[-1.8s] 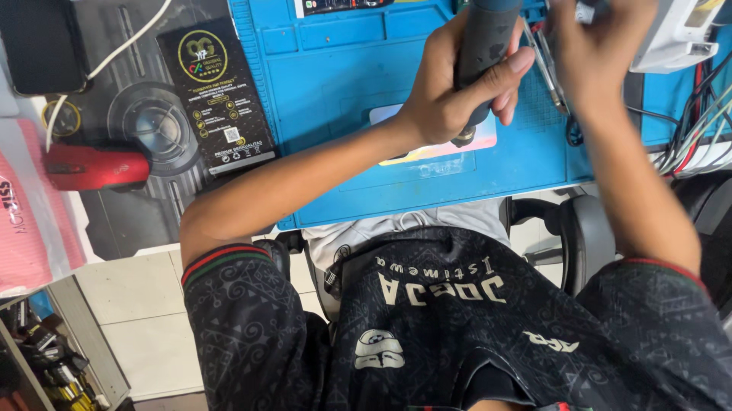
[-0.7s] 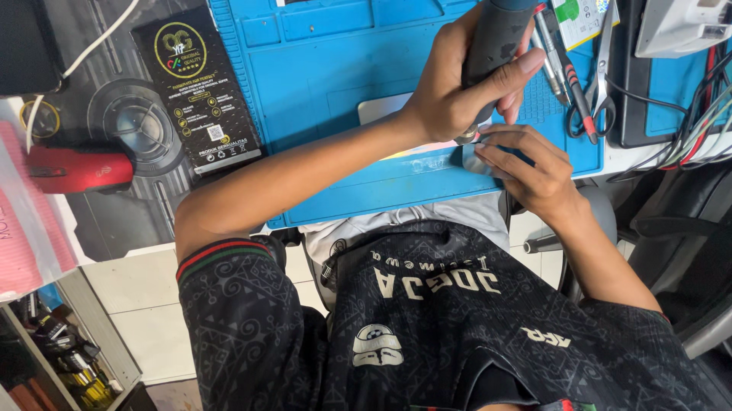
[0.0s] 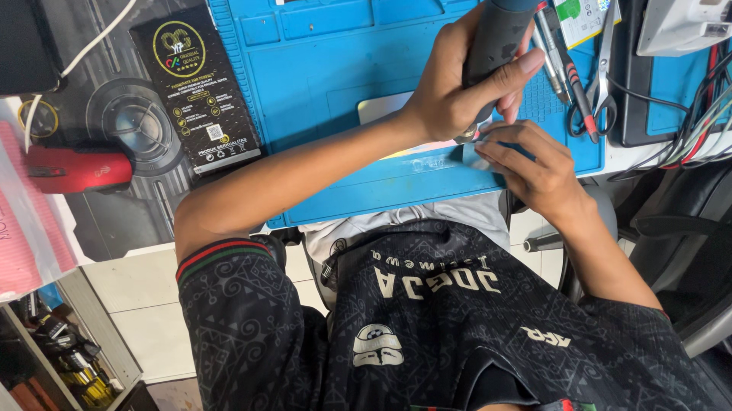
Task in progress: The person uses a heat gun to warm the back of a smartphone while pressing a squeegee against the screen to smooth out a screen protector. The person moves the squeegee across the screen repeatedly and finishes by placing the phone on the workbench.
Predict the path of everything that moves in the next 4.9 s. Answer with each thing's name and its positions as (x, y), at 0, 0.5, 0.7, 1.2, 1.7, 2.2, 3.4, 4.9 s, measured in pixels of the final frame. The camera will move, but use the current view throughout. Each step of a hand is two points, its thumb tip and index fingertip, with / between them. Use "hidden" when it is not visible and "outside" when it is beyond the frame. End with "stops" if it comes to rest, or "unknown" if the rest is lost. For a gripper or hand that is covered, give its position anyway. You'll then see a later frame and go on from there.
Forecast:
thin metal squeegee card: (478, 158) (471, 155) (472, 155) (475, 157) (465, 162) (464, 162) (464, 161) hidden
left hand: (532, 69)/(533, 41) (531, 66)/(528, 46) (530, 66)/(529, 47) (533, 69)/(523, 57) (534, 68)/(522, 58) (533, 69)/(521, 59) (533, 70)/(521, 59) (529, 63)/(519, 53)
right hand: (488, 161)/(482, 144) (479, 156)/(476, 145) (478, 156)/(476, 145) (479, 159)/(477, 146) (467, 164)/(467, 148) (468, 164)/(466, 149) (467, 167)/(463, 149) (536, 96)/(543, 93)

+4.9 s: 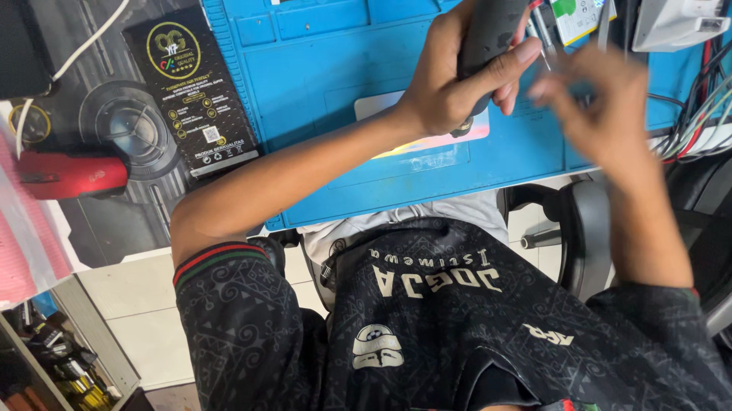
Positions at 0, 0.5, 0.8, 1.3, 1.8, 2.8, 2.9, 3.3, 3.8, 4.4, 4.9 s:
dark grey heat gun: (488, 41) (487, 23) (484, 21) (483, 31) (491, 33) (490, 36) stops
thin metal squeegee card: hidden hidden hidden (501, 133) (478, 151) (476, 151) (474, 148) (474, 155) (471, 164) stops
left hand: (530, 53)/(520, 44) (533, 33)/(521, 26) (534, 30)/(522, 24) (528, 39)/(517, 41) (532, 46)/(519, 51) (532, 47)/(515, 49) stops

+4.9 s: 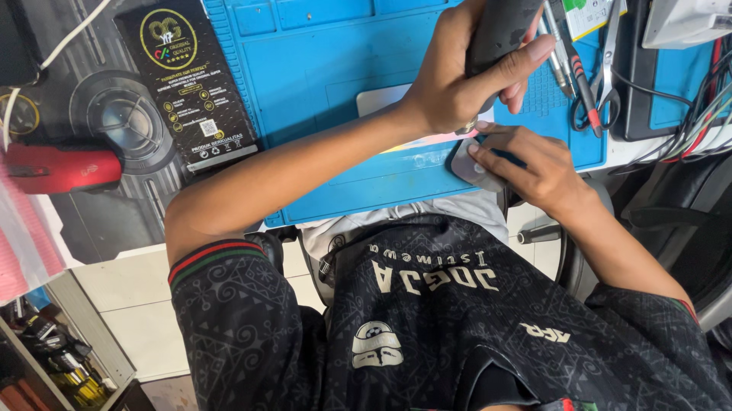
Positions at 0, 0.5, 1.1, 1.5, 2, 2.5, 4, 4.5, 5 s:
right hand: (483, 161)/(476, 146) (483, 157)/(477, 146) (474, 154)/(481, 148) (480, 150)/(487, 144) (478, 155)/(485, 145) (478, 155)/(483, 145) (464, 155)/(470, 155) (463, 156)/(464, 144) (467, 162)/(467, 152)

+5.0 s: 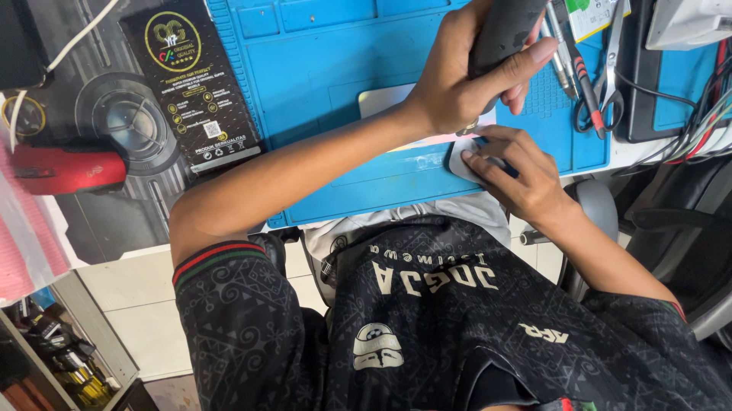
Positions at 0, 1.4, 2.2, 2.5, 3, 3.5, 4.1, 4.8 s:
dark grey heat gun: (503, 37) (502, 35) (514, 32) (553, 11) (632, 22) (587, 20) outside outside
left hand: (544, 55)/(528, 52) (542, 53)/(532, 45) (553, 53)/(544, 38) (555, 48)/(575, 16) (417, 125)/(406, 22) (390, 149)/(389, 60) (380, 151)/(366, 60) (377, 149)/(353, 60)
right hand: (470, 163)/(469, 153) (450, 166)/(490, 158) (489, 150)/(538, 138) (560, 105)/(644, 13) outside outside outside outside

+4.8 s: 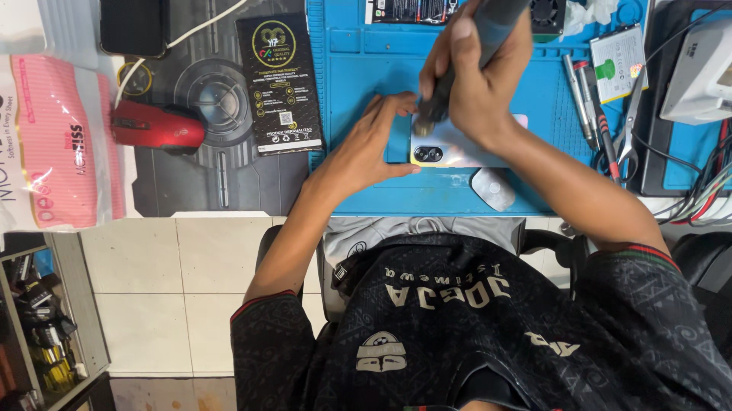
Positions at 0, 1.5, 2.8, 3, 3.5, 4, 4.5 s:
dark grey heat gun: (469, 51) (478, 54) (564, 79) (503, 73) (481, 55) (534, 50) (601, 82)
right hand: (469, 16)/(466, 21) (468, 31)/(473, 27) (552, 62)/(555, 61) (493, 49)/(497, 49) (475, 7)/(476, 12) outside/(529, 20) (596, 56)/(605, 53)

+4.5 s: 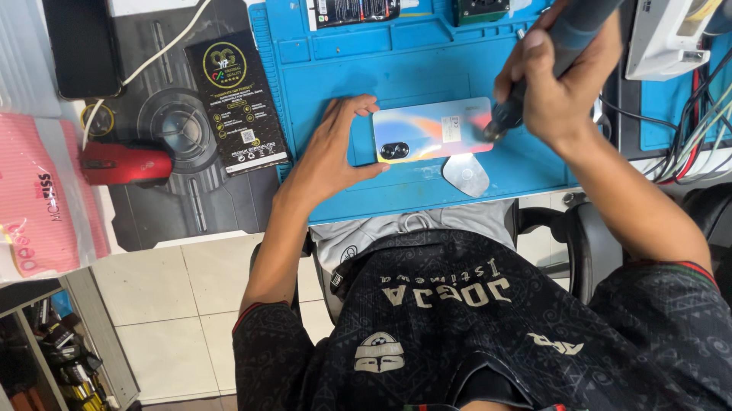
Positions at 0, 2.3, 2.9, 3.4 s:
smartphone with iridescent back: (432, 130) (450, 57) (449, 24) (480, 51)
thin metal squeegee card: (465, 175) (486, 103) (492, 101) (558, 90)
left hand: (385, 171)/(373, 99) outside outside outside
right hand: (535, 29)/(547, 24) outside (539, 11)/outside (521, 41)/(428, 32)

